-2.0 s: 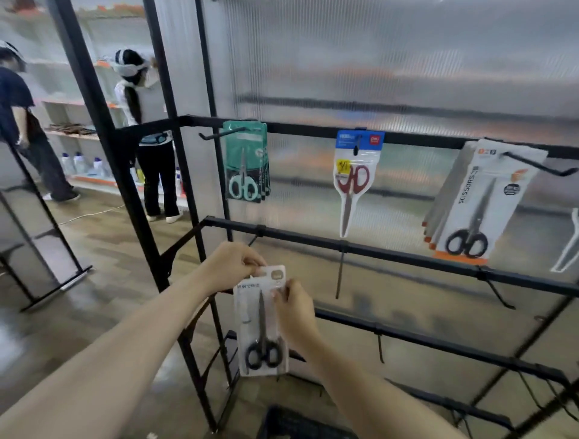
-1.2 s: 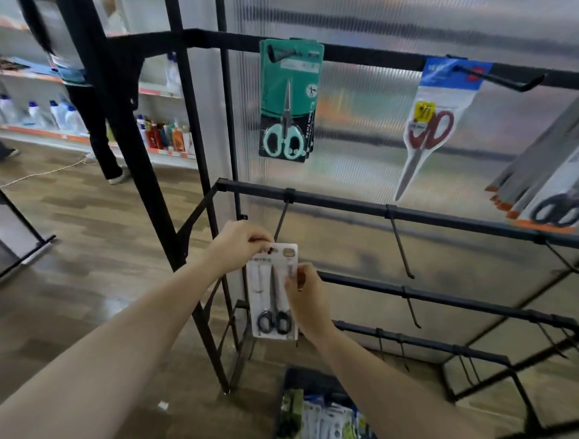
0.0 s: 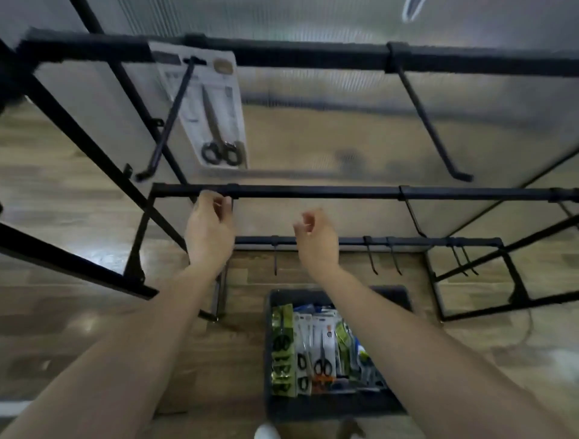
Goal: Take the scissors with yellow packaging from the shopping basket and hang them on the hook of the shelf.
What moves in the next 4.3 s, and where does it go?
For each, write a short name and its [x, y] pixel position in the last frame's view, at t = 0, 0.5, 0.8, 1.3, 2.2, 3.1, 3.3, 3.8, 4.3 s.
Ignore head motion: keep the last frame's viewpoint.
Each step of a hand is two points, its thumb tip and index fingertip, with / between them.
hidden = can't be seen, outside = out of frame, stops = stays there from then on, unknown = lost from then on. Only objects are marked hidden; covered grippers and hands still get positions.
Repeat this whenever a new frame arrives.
white pack of black scissors: [304, 344] [304, 344] [304, 344] [307, 347] [321, 352] [7, 355] [84, 334] [120, 190] [183, 113]
yellow-green pack of scissors: [282, 329] [282, 329] [282, 329] [284, 337] [298, 344] [114, 296] [121, 292] [155, 267] [194, 263]
left hand: [226, 198]/[224, 202] [293, 332]/[296, 317] [294, 324]/[289, 319] [294, 318]/[284, 305] [300, 325]/[303, 327] [87, 227]/[127, 236] [100, 221]/[140, 224] [151, 210]/[177, 206] [192, 216]/[213, 216]
right hand: [297, 221]/[301, 216] [336, 332]/[336, 329] [313, 333]/[312, 329] [307, 320]/[304, 315] [318, 321]/[315, 323] [146, 159]/[133, 155] [152, 162]/[141, 165] [180, 113]/[163, 107] [210, 58]/[258, 71]

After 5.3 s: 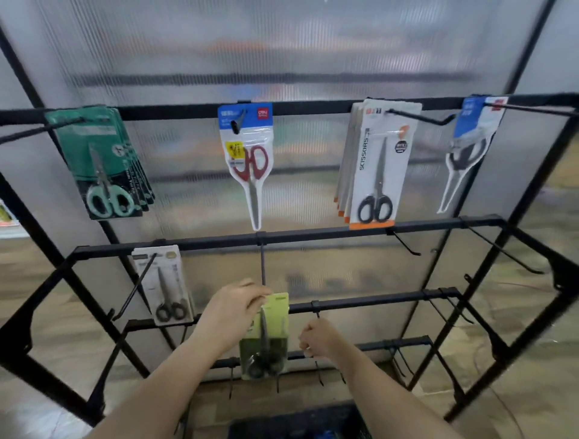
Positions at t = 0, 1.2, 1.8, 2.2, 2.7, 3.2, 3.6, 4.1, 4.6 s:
yellow-green pack of scissors: [264, 337] [260, 271] hidden hidden hidden hidden [266, 263] stops
yellow-green pack of scissors: outside outside outside outside outside outside outside outside [231, 385]
white and orange pack of scissors: outside outside outside outside outside outside outside [284, 433] [295, 403]
left hand: [265, 292]/[275, 283] [250, 274]/[241, 277] outside outside outside outside [248, 437]/[246, 435] [227, 388]/[229, 385] [240, 315]/[247, 314]
right hand: [302, 337]/[301, 338] [307, 369]/[308, 380] outside outside outside outside outside [301, 398]/[302, 404] [318, 343]/[318, 358]

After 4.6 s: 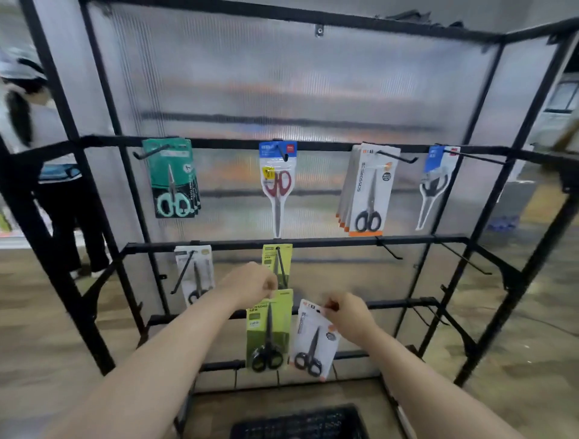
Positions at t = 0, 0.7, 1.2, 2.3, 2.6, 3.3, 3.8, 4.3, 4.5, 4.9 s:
yellow-green pack of scissors: [269, 331] [285, 320] [285, 315] [279, 273] [279, 267] stops
white and orange pack of scissors: [315, 340] [345, 318] [332, 307] [350, 266] [379, 221] [380, 198] [365, 198] stops
left hand: [273, 287]/[277, 288] [289, 282]/[293, 280] [287, 276]/[289, 276] [287, 246]/[283, 248] [315, 232]/[309, 236] [329, 226]/[327, 225] [307, 214]/[308, 211] [257, 296]/[255, 296] [247, 356]/[246, 347] outside/[251, 414]
right hand: [327, 311]/[328, 317] [350, 294]/[349, 299] [333, 285]/[332, 290] [356, 241]/[349, 240] [394, 181]/[390, 178] [400, 160]/[392, 154] [384, 161]/[407, 165] [314, 304]/[319, 292] [304, 359]/[308, 345] outside/[299, 428]

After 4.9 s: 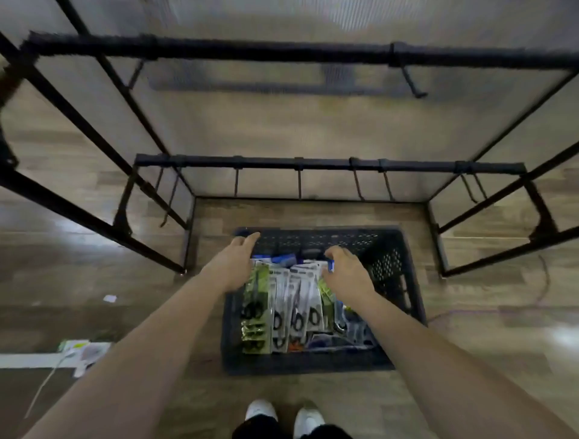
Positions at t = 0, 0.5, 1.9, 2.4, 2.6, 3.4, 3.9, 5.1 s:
yellow-green pack of scissors: [256, 294] [259, 296] [296, 235] hidden hidden hidden outside outside
white pack of black scissors: [279, 303] [280, 303] [369, 204] hidden hidden hidden hidden hidden
left hand: [252, 256]/[256, 227] [259, 274]/[259, 270] [273, 194]/[265, 196] unknown
right hand: [322, 265]/[326, 250] [289, 278]/[290, 269] [378, 155]/[383, 173] unknown

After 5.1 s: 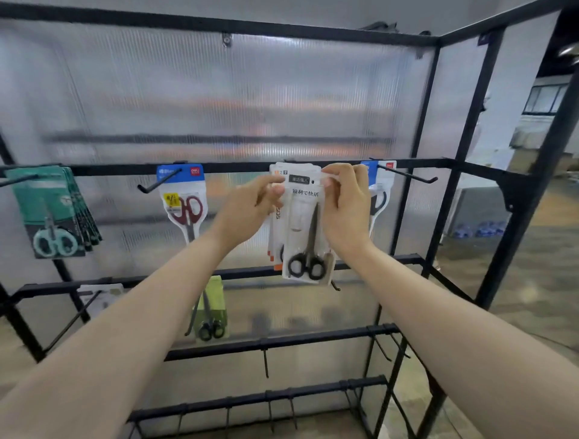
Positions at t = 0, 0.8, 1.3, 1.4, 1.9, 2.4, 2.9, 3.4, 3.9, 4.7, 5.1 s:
white pack of black scissors: [309, 228] [299, 212] stops
yellow-green pack of scissors: outside outside outside outside outside outside outside outside [171, 396] [196, 322] [201, 308]
white pack of black scissors: hidden hidden outside outside outside outside outside outside outside [180, 381] [174, 355]
left hand: [282, 185]/[283, 177] [291, 222]/[285, 186] [253, 399]/[258, 362] outside/[240, 405] outside outside outside [149, 438]/[157, 437] [181, 344]/[190, 333] [193, 297]/[186, 296] [189, 293]/[181, 299]
right hand: [330, 179]/[325, 172] [297, 222]/[327, 186] [279, 354]/[291, 329] [269, 398]/[279, 375] outside outside outside [206, 437]/outside [244, 395]/[235, 398] [241, 372]/[237, 378] [243, 346]/[241, 353]

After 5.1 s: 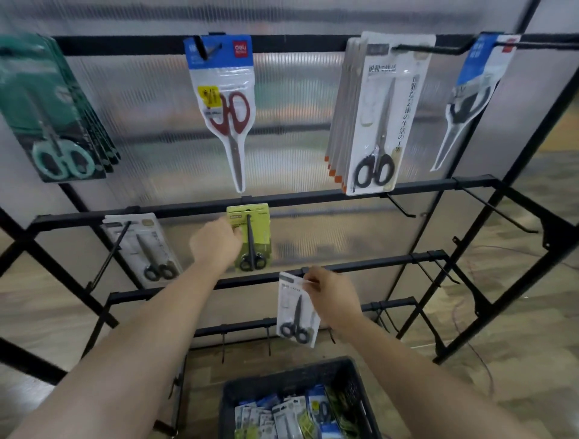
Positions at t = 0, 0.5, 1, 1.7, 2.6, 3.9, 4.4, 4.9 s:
white pack of black scissors: [299, 310] [353, 323] [536, 123] [519, 100] [461, 90] hidden hidden hidden
white pack of black scissors: [285, 421] [285, 421] [285, 421] [285, 421] [285, 421] [285, 421] [285, 421] outside
left hand: [236, 223]/[227, 230] [301, 316]/[283, 269] [392, 207]/[398, 111] [395, 185]/[405, 112] [366, 191]/[365, 125] [243, 430]/[244, 405] outside/[246, 424] outside/[250, 438]
right hand: [307, 279]/[306, 286] [351, 220]/[343, 221] [490, 53]/[496, 27] [473, 52]/[457, 42] [414, 76]/[421, 71] [296, 407]/[296, 390] [284, 418]/[286, 400] [280, 417]/[282, 411]

